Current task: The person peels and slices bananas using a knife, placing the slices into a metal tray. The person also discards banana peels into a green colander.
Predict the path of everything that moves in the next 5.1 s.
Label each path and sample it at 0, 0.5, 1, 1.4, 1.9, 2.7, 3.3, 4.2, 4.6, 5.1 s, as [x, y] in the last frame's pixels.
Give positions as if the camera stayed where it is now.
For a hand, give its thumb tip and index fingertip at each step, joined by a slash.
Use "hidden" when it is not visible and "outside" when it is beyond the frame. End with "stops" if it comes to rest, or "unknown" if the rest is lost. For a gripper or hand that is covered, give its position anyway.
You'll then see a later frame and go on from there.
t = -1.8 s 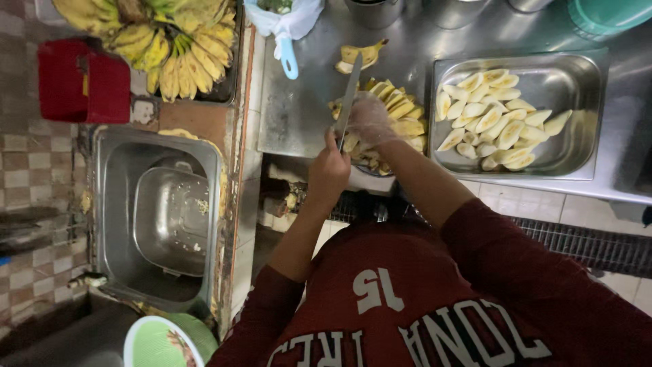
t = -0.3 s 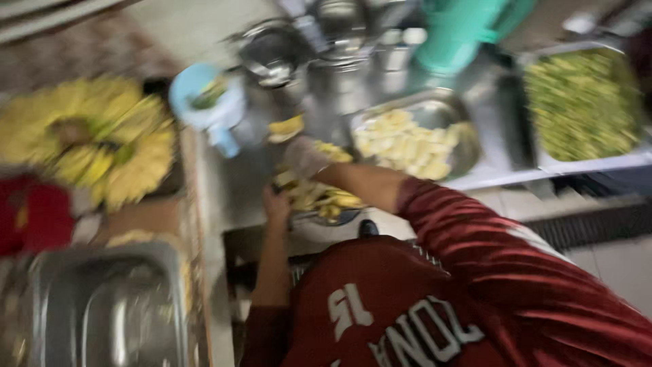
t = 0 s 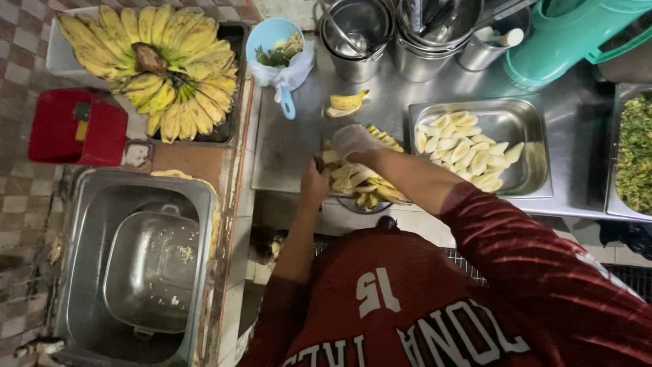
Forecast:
long kitchen knife with black handle: [320, 158] [406, 136] [488, 148] [478, 148] [423, 143] [318, 163] [318, 149] [335, 157] [319, 133] [333, 112]
bunch of mostly emptied banana peels: [365, 171] [366, 159] [366, 159] [366, 159] [366, 159] [366, 163] [367, 140] [376, 143] [373, 151] [372, 169]
peeled banana: hidden [437, 137] [490, 152] hidden hidden hidden hidden hidden hidden hidden
left hand: [326, 168]/[316, 161] [384, 180]/[376, 174] [458, 186]/[446, 180] [465, 167]/[453, 162] [382, 157]/[380, 152] [313, 203]/[303, 202] [320, 190]/[302, 173] [344, 169]/[335, 148] [332, 162]/[324, 154] [342, 149]/[339, 140]
right hand: [338, 153]/[335, 141] [451, 109]/[432, 118] [536, 122]/[501, 137] [551, 128]/[543, 125] [500, 125]/[504, 115] [331, 147]/[330, 139] [340, 152]/[339, 127] [345, 158]/[350, 141] [361, 145]/[367, 124] [356, 143]/[358, 132]

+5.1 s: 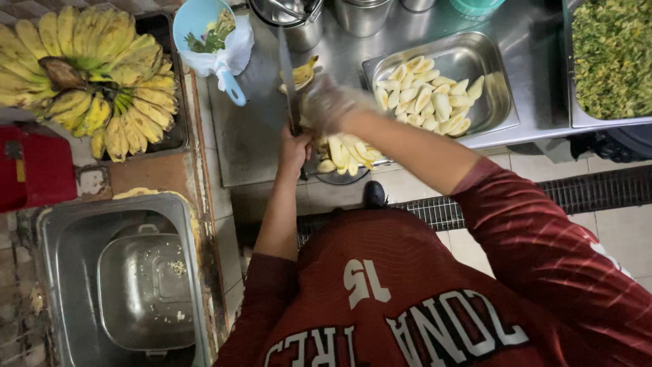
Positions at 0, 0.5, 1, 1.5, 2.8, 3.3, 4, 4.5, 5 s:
long kitchen knife with black handle: [289, 92] [283, 106] [285, 108] [301, 121] [311, 117] [328, 97] [470, 86] [446, 87] [422, 88]
bunch of mostly emptied banana peels: [344, 143] [338, 132] [336, 135] [338, 120] stops
peeled banana: hidden hidden hidden [391, 83] [329, 80] [379, 82] [486, 87] hidden hidden
left hand: [308, 130]/[303, 120] [305, 138]/[301, 134] [306, 137]/[302, 132] [308, 153]/[296, 141] [319, 155]/[307, 140] [332, 142]/[317, 124] [450, 133]/[439, 110] [440, 121]/[433, 99] [382, 132]/[389, 115]
right hand: [321, 121]/[321, 108] [307, 122]/[311, 121] [312, 119]/[315, 111] [378, 85]/[380, 80] [340, 94]/[334, 86] [354, 92]/[354, 99] [540, 38]/[484, 64] [523, 71]/[524, 65] [388, 106]/[381, 101]

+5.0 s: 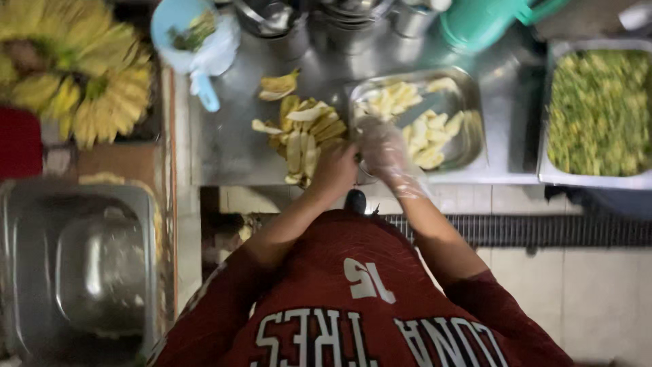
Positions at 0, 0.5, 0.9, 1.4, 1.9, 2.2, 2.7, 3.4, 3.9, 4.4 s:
long kitchen knife with black handle: [395, 124] [323, 192] stops
bunch of mostly emptied banana peels: [309, 135] [320, 160] [309, 139] [332, 151] [278, 196] [286, 222] [322, 223] outside stops
loose yellow banana peel: [278, 86] [278, 86] [272, 96] [296, 113] [248, 140] [247, 176] [286, 204] hidden hidden hidden
left hand: [351, 158]/[360, 144] [261, 237]/[258, 227] [273, 359]/[271, 354] outside outside outside outside outside outside [257, 333]/[258, 319]
right hand: [359, 136]/[353, 130] [287, 145]/[282, 139] [282, 113]/[275, 100] [302, 139]/[294, 121] [235, 169]/[237, 166] [238, 207]/[236, 209] [280, 243]/[281, 236] outside [351, 229]/[351, 217] [240, 350]/[233, 340]

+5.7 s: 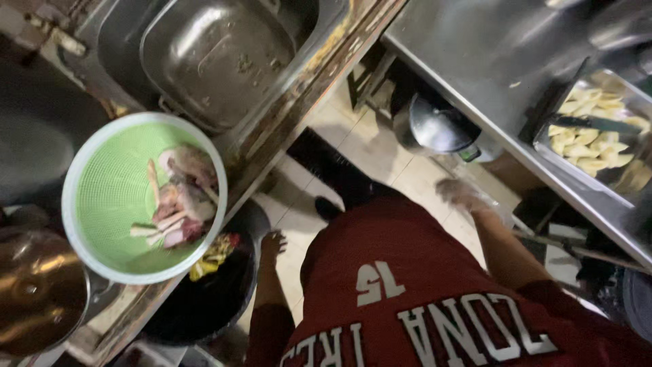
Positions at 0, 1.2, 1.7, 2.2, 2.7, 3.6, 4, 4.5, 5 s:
long kitchen knife with black handle: [591, 124] [591, 124] [591, 124] [591, 124] [591, 124] [601, 168] [585, 144] outside [506, 100]
fan-shaped bunch of yellow bananas: hidden outside outside [463, 107] [536, 68] stops
left hand: [287, 221]/[286, 216] [291, 174]/[291, 170] [316, 94]/[315, 87] [436, 81]/[447, 74] [439, 79]/[448, 58] [550, 161]/[544, 151] [568, 143]/[571, 127] [618, 149]/[635, 122] [487, 123]/[474, 116]
right hand: [440, 202]/[427, 190] outside outside [486, 119]/[487, 107] [505, 210]/[500, 207] [534, 323]/[538, 313] [500, 334]/[499, 330] [542, 315]/[543, 311] [545, 168]/[540, 161]

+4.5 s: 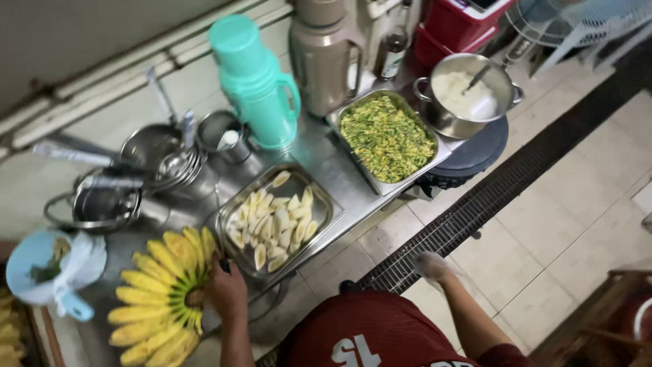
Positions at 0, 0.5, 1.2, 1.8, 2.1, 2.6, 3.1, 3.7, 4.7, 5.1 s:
long kitchen knife with black handle: [220, 245] [204, 327] outside [177, 353] [213, 328] [218, 305] [196, 339] [191, 332] [204, 341] [199, 338]
single banana: hidden hidden [198, 329] [205, 344] [205, 334] [220, 335] [224, 330] [229, 321] [234, 314] [233, 291]
left hand: [233, 263]/[215, 253] [213, 343]/[209, 348] outside outside outside [227, 347]/[203, 337] [210, 360]/[191, 356] [211, 359]/[198, 352] outside outside
right hand: [410, 265]/[409, 259] [242, 314]/[240, 311] [188, 343]/[185, 319] [202, 359]/[208, 337] [206, 347]/[209, 334] [220, 339]/[217, 329] [239, 332]/[232, 327] [237, 329]/[236, 325] [227, 328]/[227, 326] [220, 301]/[230, 292]

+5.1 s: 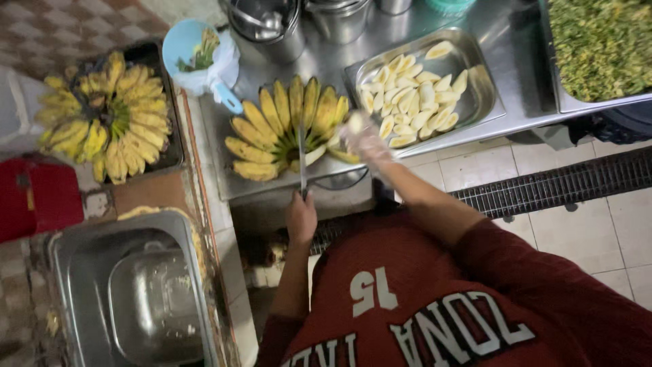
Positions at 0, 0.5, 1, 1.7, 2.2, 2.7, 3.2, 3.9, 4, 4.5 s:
long kitchen knife with black handle: [302, 153] [401, 104] [371, 98] [422, 110] [442, 93] [441, 109] [418, 100] [307, 150] [295, 151] [292, 187]
single banana: [356, 124] [408, 112] [471, 100] [436, 106] [439, 103] [451, 86] hidden hidden hidden hidden
banana peel with pale open strip: [336, 153] [336, 153] [336, 153] [336, 153] [336, 153] [336, 153] [336, 153] [336, 153] [336, 153] [318, 176]
left hand: [311, 193]/[304, 195] [388, 151]/[375, 148] [369, 145]/[355, 143] [414, 152]/[394, 146] [423, 142]/[403, 131] [424, 153]/[405, 148] [400, 151]/[386, 138] [325, 175]/[322, 179] [316, 180]/[313, 182] [307, 205]/[301, 201]
right hand: [341, 129]/[349, 124] [424, 83]/[407, 80] [481, 69]/[465, 78] [454, 64]/[430, 76] [467, 67]/[443, 70] [496, 51]/[448, 50] [480, 84]/[477, 99] [351, 133]/[349, 119] [343, 134]/[346, 112] [339, 168]/[323, 168]

